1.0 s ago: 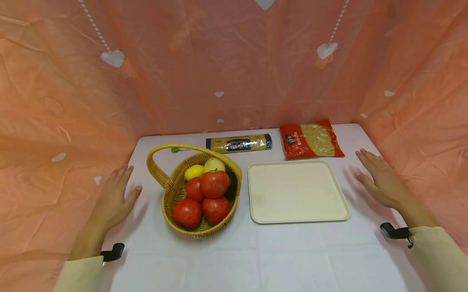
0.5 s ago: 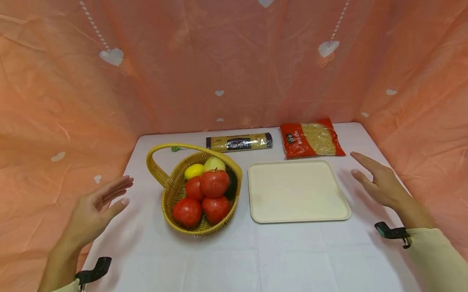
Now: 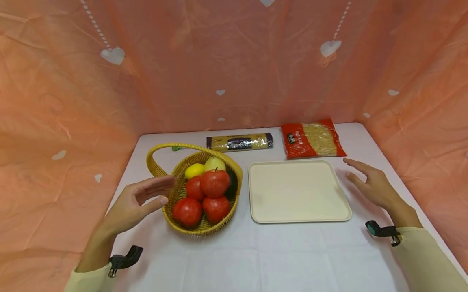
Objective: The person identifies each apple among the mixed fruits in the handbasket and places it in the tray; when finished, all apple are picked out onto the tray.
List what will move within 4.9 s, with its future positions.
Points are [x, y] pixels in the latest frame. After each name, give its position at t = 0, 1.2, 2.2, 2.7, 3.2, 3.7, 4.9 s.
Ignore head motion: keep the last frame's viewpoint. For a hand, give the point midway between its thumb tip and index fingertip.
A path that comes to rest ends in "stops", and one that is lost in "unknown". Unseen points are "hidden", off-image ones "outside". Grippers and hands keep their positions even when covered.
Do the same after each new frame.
red apple: [214, 183] [214, 182] [211, 189] [248, 205] [289, 195] [310, 181] [324, 175]
left hand: [167, 189] [212, 179] [209, 188] [245, 202] [288, 193] [309, 179] [323, 177]
right hand: [342, 167] [332, 174] stops

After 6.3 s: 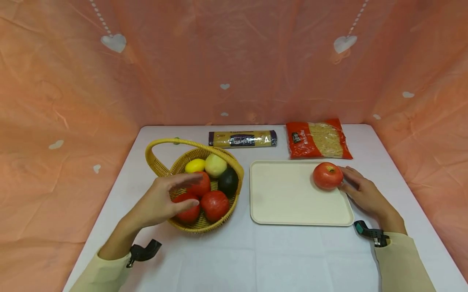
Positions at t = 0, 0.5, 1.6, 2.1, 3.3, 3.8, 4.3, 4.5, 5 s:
red apple: [199, 184] [199, 184] [197, 180] [196, 177] [287, 207] [323, 206] [334, 203] stops
left hand: [199, 192] [199, 183] [198, 177] [196, 178] [287, 206] [323, 205] [332, 202] [330, 201] [314, 221]

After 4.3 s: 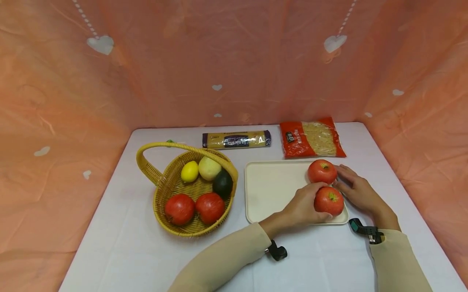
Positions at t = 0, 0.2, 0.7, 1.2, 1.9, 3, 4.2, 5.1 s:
red apple: [179, 208] [179, 208] [179, 208] [179, 208] [179, 208] [190, 191] [224, 205] [281, 193]
left hand: [327, 201] [325, 200] [309, 221] [253, 239] [171, 214] [190, 190] [223, 206] [281, 192]

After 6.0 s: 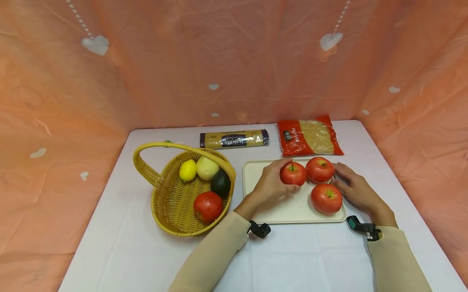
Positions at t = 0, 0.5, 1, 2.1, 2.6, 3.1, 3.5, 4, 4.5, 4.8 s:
red apple: [208, 207] [208, 207] [208, 207] [208, 207] [199, 201] [199, 199] [197, 202] [199, 203] [197, 199] [198, 199]
left hand: [293, 173] [291, 169] [288, 174] [216, 216] [206, 204] [201, 197] [200, 200] stops

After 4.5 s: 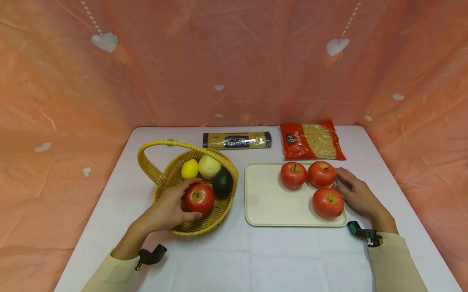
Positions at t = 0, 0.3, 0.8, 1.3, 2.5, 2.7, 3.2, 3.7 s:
red apple: [199, 199] [200, 199] [224, 216] [261, 220] [296, 203] stops
left hand: [199, 199] [200, 201] [223, 216] [261, 220] [297, 202] [300, 202] [298, 201] [256, 202]

